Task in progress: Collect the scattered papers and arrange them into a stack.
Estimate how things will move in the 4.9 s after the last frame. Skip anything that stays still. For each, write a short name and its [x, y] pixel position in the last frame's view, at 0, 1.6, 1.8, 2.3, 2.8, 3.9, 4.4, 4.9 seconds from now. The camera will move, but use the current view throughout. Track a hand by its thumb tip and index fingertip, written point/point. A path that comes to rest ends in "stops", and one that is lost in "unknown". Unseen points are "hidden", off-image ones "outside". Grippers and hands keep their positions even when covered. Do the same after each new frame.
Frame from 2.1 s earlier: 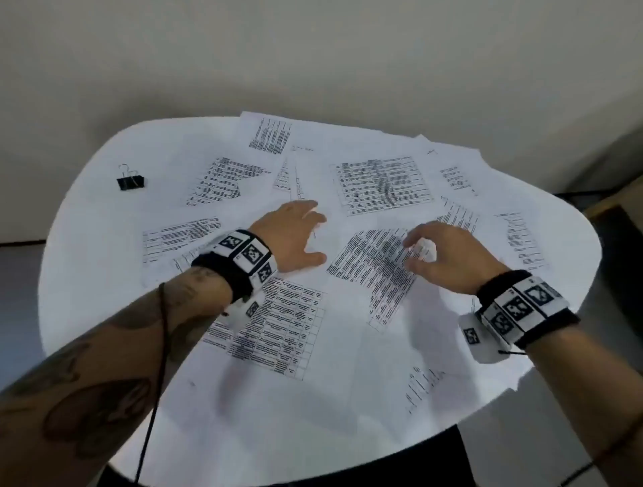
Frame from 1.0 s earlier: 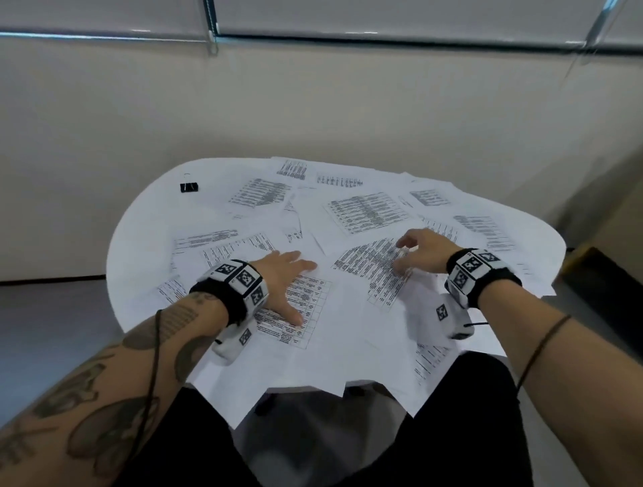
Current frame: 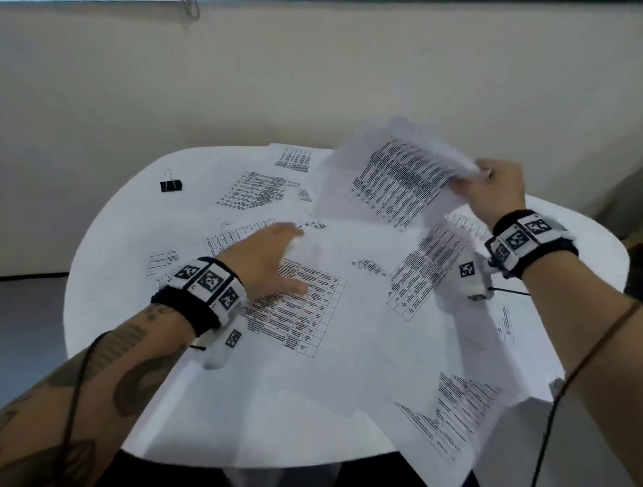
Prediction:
bundle of printed sheets: [397, 186] [489, 93] [449, 140] [355, 255] [410, 126] [365, 212] [229, 175] [78, 269]
sheet with printed table: [296, 309] hidden hidden hidden [280, 327] [280, 327] [280, 327] [241, 321]
left hand: [309, 291]/[303, 230] [274, 267]/[272, 266] [275, 269]/[263, 270] [312, 279]/[296, 264] [327, 193]/[313, 167] [335, 225]/[314, 232] [200, 191]/[184, 191] [46, 276]/[19, 306]
right hand: [449, 182]/[455, 175] [581, 18]/outside [518, 119]/[525, 92] [385, 231]/[419, 201] [435, 149]/[479, 157] [420, 223]/[431, 208] [329, 274]/[345, 233] [246, 316]/[247, 276]

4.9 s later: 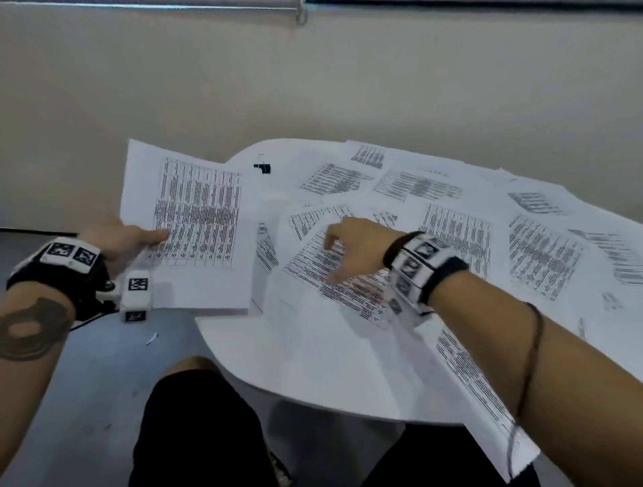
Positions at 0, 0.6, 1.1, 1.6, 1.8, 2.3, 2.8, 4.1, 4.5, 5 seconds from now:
bundle of printed sheets: [193, 226] [188, 243] [221, 238] [230, 246] stops
bundle of printed sheets: [316, 226] [285, 240] [344, 188] [374, 193] [383, 208] [379, 186] [423, 96] [410, 310] [409, 307] [402, 292]
sheet with printed table: [337, 279] [334, 282] [384, 272] [506, 386] stops
left hand: [175, 226]/[150, 248] [164, 248]/[157, 251] [202, 239]/[181, 238] [373, 249]/[316, 213] [427, 290]/[359, 220] [401, 349]/[379, 287] [380, 311]/[369, 284] unknown
right hand: [329, 282]/[329, 250] [294, 256]/[293, 218] [367, 177]/[372, 156] [427, 147]/[417, 147] [424, 165]/[422, 167] [432, 142]/[425, 135] [528, 50]/[556, 31] [487, 266]/[491, 249] [455, 259]/[459, 236] [448, 242]/[452, 244]

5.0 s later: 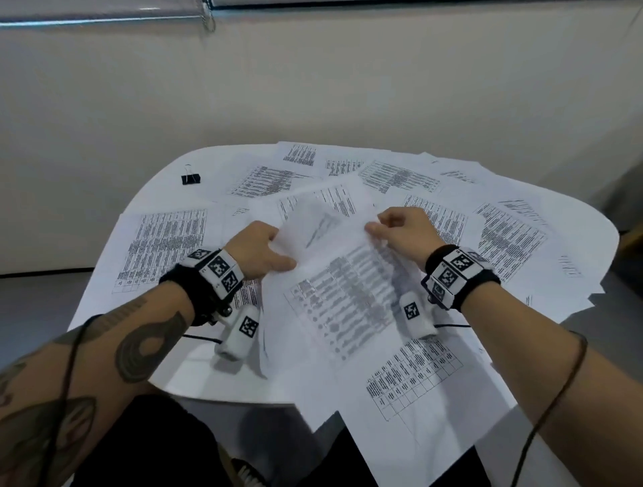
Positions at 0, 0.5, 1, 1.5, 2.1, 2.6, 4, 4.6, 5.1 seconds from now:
bundle of printed sheets: [332, 281] [313, 254] [338, 260] [319, 259] [326, 269] stops
sheet with printed table: [414, 387] [414, 387] [414, 387] [398, 362] [469, 175] [326, 253] stops
left hand: [296, 263]/[291, 253] [259, 253]/[256, 252] [284, 230]/[275, 252] [283, 252]/[269, 253] [288, 264]/[277, 261] [296, 233]/[280, 255] [296, 256]/[284, 260] [291, 256]/[281, 258] [288, 256]/[280, 254]
right hand: [368, 227]/[373, 229] [483, 189]/[487, 172] [399, 254]/[394, 230] [389, 342]/[402, 261] [497, 182]/[503, 166] [354, 253]/[363, 234] [429, 237]/[477, 209] [403, 248]/[418, 230] [486, 119]/[508, 115]

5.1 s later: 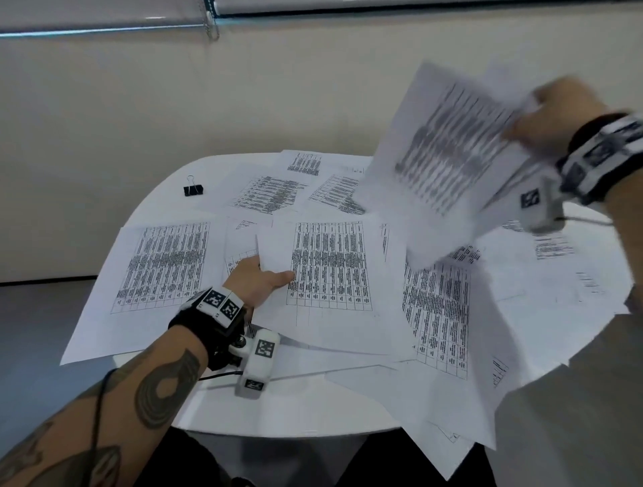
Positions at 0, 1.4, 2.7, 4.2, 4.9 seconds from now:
bundle of printed sheets: [330, 281] [361, 108] [256, 210] [149, 282] [149, 282]
fanned bundle of printed sheets: [437, 316] [437, 316] [437, 316] [384, 288] [387, 276]
sheet with printed table: [330, 273] [361, 103] [258, 204] [153, 275] [153, 275]
left hand: [292, 272]/[284, 269] [302, 126]/[293, 106] [222, 203]/[210, 209] [358, 300]/[311, 243] [360, 287]/[309, 233]
right hand: [502, 131]/[525, 127] [432, 100]/[459, 87] [385, 245]/[388, 239] [446, 266]/[516, 230] [469, 256]/[516, 243]

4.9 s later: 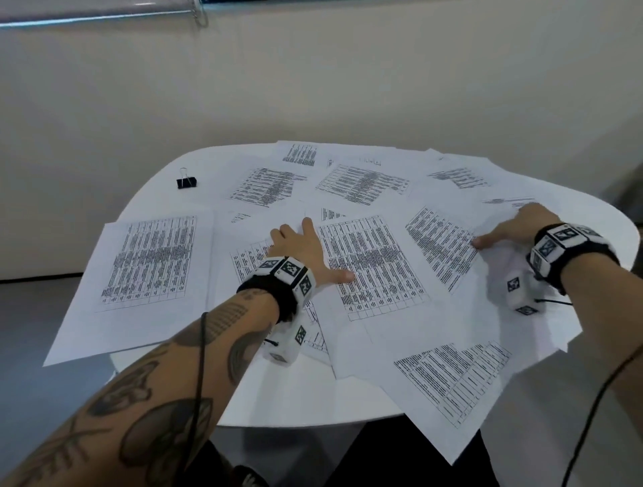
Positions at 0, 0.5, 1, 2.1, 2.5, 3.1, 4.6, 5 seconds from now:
fanned bundle of printed sheets: [382, 266] [384, 259] [363, 245] [374, 263] [363, 263] [355, 266] [341, 264] [335, 270]
left hand: [355, 278]/[304, 224] [353, 244]/[293, 215] [327, 236]/[302, 233] [328, 256]/[299, 264] [305, 252]/[281, 261] [307, 256]/[289, 262] [301, 267]/[292, 258] [307, 258]/[281, 266]
right hand: [466, 245]/[514, 230] [429, 250]/[434, 228] [454, 236]/[473, 215] [478, 202]/[481, 187] [487, 194]/[493, 170] [466, 173]/[470, 158] [439, 213]/[438, 209] [386, 199]/[381, 191]

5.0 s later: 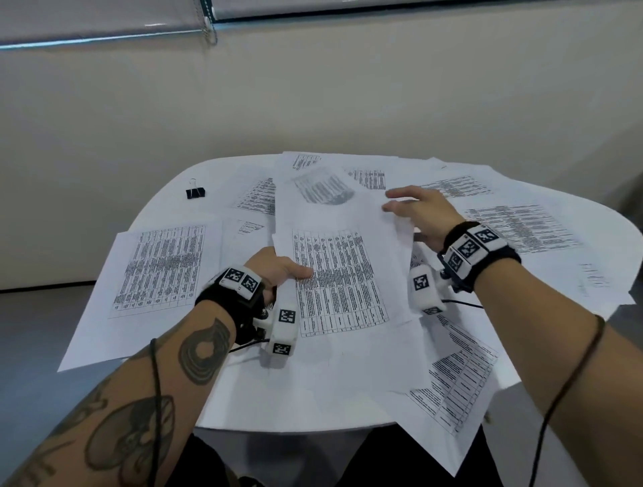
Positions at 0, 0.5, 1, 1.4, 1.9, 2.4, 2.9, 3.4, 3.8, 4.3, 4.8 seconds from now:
fanned bundle of printed sheets: [342, 276] [348, 266] [343, 262] [342, 257] [343, 261] [348, 269] [352, 269] [369, 144] [374, 168] [365, 187] [364, 153]
left hand: [313, 265]/[287, 273] [318, 267]/[290, 274] [305, 262]/[293, 260] [301, 261]/[290, 258] [309, 249]/[288, 273] [320, 262]/[314, 269] [337, 254]/[322, 243] [334, 170]/[304, 157] [339, 201]/[322, 191] [328, 198]/[314, 173] [324, 178]/[294, 149]
right hand: [390, 207]/[385, 199] [444, 208]/[446, 203] [449, 239]/[442, 239] [454, 250]/[472, 254] [433, 265]/[443, 251] [417, 218]/[429, 222] [420, 239]/[417, 225] [449, 169]/[449, 174] [416, 199]/[423, 179] [399, 197]/[429, 171] [420, 159]/[435, 143]

